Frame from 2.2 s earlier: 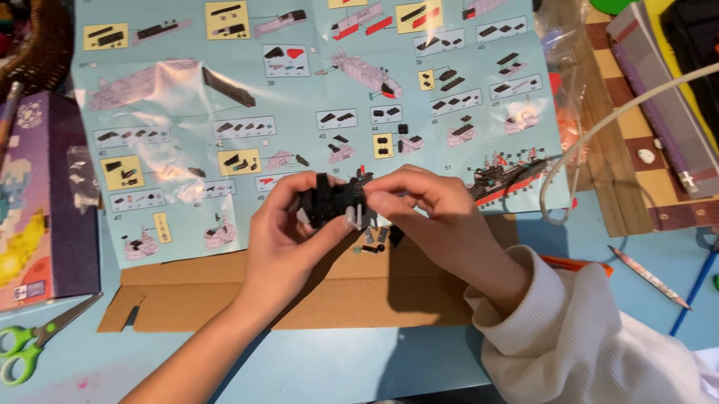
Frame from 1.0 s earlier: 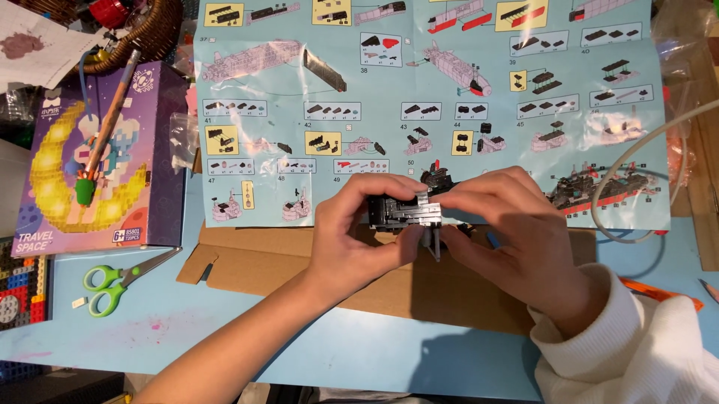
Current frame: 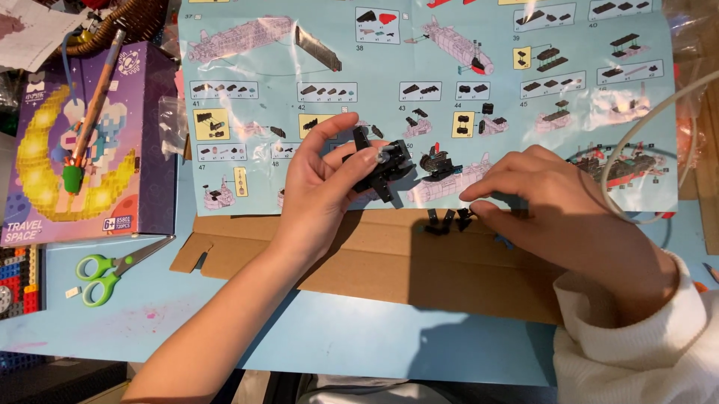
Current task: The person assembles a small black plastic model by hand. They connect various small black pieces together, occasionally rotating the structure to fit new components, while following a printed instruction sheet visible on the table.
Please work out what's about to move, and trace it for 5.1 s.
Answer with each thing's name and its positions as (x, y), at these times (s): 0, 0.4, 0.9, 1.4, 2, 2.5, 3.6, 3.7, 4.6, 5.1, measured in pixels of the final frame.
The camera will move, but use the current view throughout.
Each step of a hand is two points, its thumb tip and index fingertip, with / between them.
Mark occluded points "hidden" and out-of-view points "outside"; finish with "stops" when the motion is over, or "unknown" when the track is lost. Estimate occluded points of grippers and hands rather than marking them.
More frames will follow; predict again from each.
black brick model with grey rods: (380, 165) (384, 168) (386, 159) (398, 155) (401, 165) (400, 168) (394, 166) (391, 163) (386, 166) (394, 159)
left hand: (369, 154)/(357, 122) (376, 158)/(362, 125) (365, 148)/(362, 129) (382, 168)/(377, 135) (380, 166)/(384, 142) (379, 168)/(386, 145) (369, 167)/(377, 147) (369, 165)/(376, 145) (366, 169)/(372, 147) (371, 164)/(378, 144)
right hand: (479, 207)/(464, 201) (480, 216)/(462, 201) (457, 228)/(452, 209) (451, 230)/(450, 212) (457, 227)/(455, 217) (456, 227)/(454, 213) (444, 226)/(450, 206) (454, 211)/(459, 185) (488, 193)/(509, 143) (472, 214)/(465, 200)

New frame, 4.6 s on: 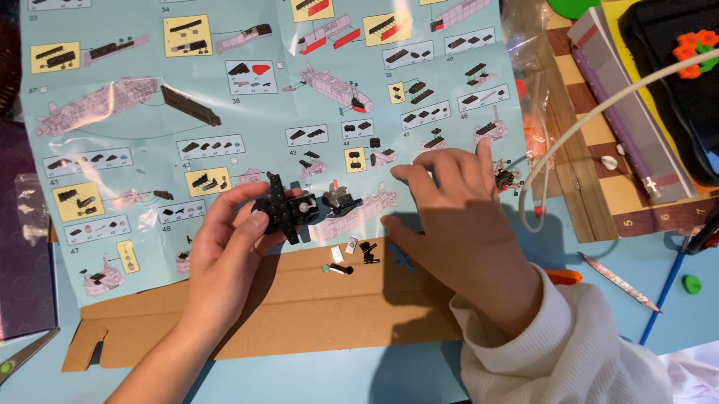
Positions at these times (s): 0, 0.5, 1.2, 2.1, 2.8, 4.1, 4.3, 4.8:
black brick model with grey rods: (284, 209) (289, 202) (89, 217) (262, 295) (264, 290) (271, 284) (280, 284) (298, 292)
small dark grey tile: (352, 245) (352, 245) (352, 245) (352, 245) (352, 245) (348, 233) (335, 252) (297, 289)
left hand: (262, 217)/(267, 192) (265, 212)/(272, 189) (28, 245)/(55, 205) (259, 317)/(254, 276) (256, 309)/(251, 270) (272, 311)/(252, 268) (277, 314)/(264, 269) (293, 323)/(282, 269)
right hand: (388, 219)/(396, 170) (373, 244)/(364, 232) (367, 251)/(352, 230) (379, 233)/(370, 219) (377, 233)/(363, 221) (361, 233)/(355, 218) (346, 253)/(340, 233) (303, 285)/(296, 275)

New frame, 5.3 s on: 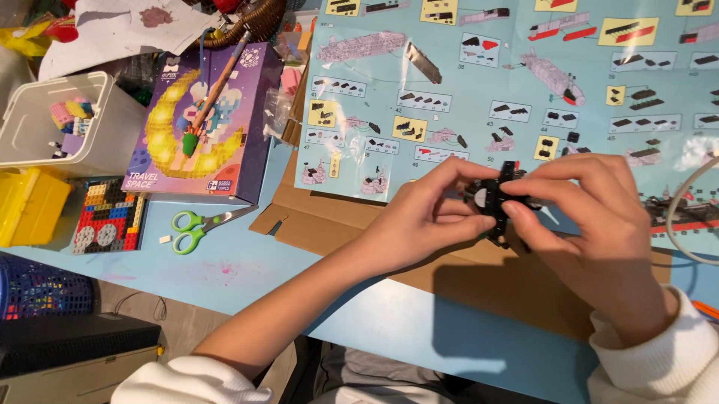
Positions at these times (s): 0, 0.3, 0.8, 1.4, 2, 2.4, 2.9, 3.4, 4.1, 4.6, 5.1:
black brick model with grey rods: (500, 200) (499, 193) (488, 195) (493, 196) (490, 200) (490, 194) (459, 155) (455, 178) (492, 190) (483, 189) (475, 194)
small dark grey tile: (499, 225) (499, 225) (499, 225) (499, 225) (499, 225) (499, 225) (499, 225) (499, 224) (505, 201) hidden hidden
left hand: (489, 223)/(494, 182) (486, 221)/(495, 176) (477, 219)/(484, 175) (482, 223)/(492, 172) (480, 226)/(483, 173) (482, 218)/(487, 166) (447, 173)/(447, 137) (443, 179)/(452, 156) (489, 208)/(492, 169) (484, 208)/(487, 176) (479, 220)/(480, 182)
right hand: (511, 200)/(511, 185) (509, 210)/(510, 177) (517, 209)/(506, 182) (503, 204)/(504, 181) (507, 211)/(505, 189) (508, 202)/(504, 180) (524, 225)/(514, 216) (511, 232)/(507, 217) (509, 205)/(518, 192) (502, 205)/(506, 194) (489, 212)/(492, 195)

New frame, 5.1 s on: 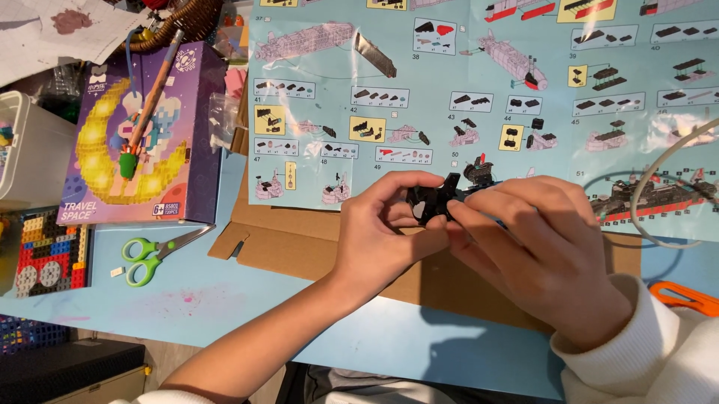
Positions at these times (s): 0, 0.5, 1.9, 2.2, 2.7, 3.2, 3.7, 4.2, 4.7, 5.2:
black brick model with grey rods: (436, 202) (400, 158) (429, 170) (449, 182) (457, 193) (459, 190) (456, 191) (459, 197) (456, 193) (448, 198)
small black clip piece: hidden hidden (494, 202) (496, 189) (484, 196) (481, 196) (475, 198) (483, 191) (479, 197) (471, 205)
left hand: (443, 227)/(441, 187) (397, 170)/(386, 140) (416, 186)/(415, 152) (439, 205)/(426, 174) (457, 229)/(434, 194) (461, 229)/(439, 204) (462, 233)/(436, 202) (460, 239)/(429, 200) (456, 232)/(428, 201) (458, 225)/(454, 168)
right hand: (450, 222)/(452, 205) (488, 214)/(487, 220) (519, 202)/(511, 201) (513, 187)/(514, 198) (495, 196)/(499, 192) (494, 194)/(505, 191) (485, 199)/(493, 191) (497, 191)/(494, 185) (497, 198)/(495, 193) (481, 205)/(479, 199)

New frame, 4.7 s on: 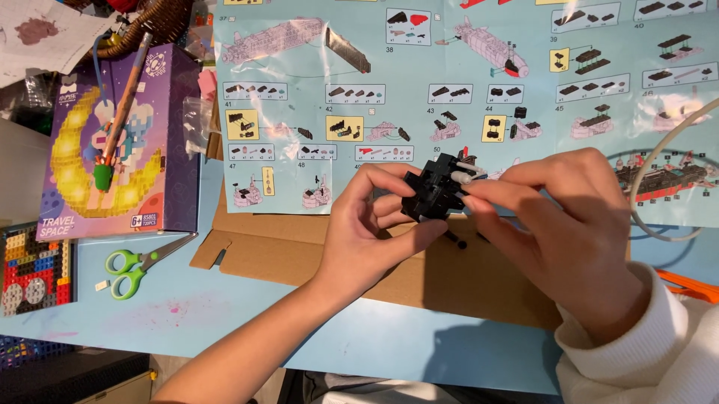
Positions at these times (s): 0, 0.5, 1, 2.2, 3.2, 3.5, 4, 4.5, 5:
small black clip piece: (460, 193) (451, 203) (453, 201) (448, 206) (450, 200) (448, 202) (450, 201) hidden hidden
left hand: (438, 230)/(407, 200) (440, 223)/(434, 164) (435, 216)/(438, 166) (434, 216)/(437, 163) (435, 212)/(438, 168) (436, 214)/(438, 169) (436, 216)/(433, 163) (439, 227)/(433, 163) (429, 209)/(430, 164)
right hand: (478, 193)/(475, 188) (462, 201)/(459, 195) (463, 202)/(467, 191) (462, 202)/(462, 198) (464, 200)/(464, 192) (462, 206)/(461, 199) (464, 205)/(464, 199) (463, 209)/(469, 206) (450, 217)/(456, 209)

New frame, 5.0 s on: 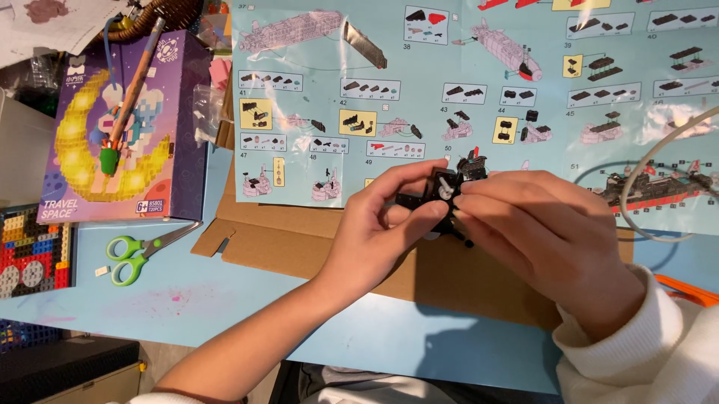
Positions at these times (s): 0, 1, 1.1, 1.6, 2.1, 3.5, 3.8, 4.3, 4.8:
black brick model with grey rods: (437, 195) (430, 210) (428, 210) (402, 178) (401, 174) (441, 189) (444, 190) (444, 190) (438, 196)
small black clip piece: hidden (493, 231) (493, 231) (493, 231) (496, 233) (475, 196) (471, 198) (470, 203) (453, 217)
left hand: (442, 206)/(443, 162) (416, 199)/(447, 186) (413, 197)/(446, 188) (388, 169)/(394, 162) (399, 180)/(407, 155) (428, 187)/(442, 178) (429, 192)/(438, 173) (435, 210)/(432, 168) (431, 211)/(445, 174)
right hand: (463, 214)/(470, 207) (507, 191)/(496, 185) (508, 191)/(496, 185) (476, 248)/(467, 240) (509, 235)/(490, 226) (484, 201)/(478, 188) (474, 202)/(468, 184) (473, 201)/(482, 196) (452, 220)/(467, 214)

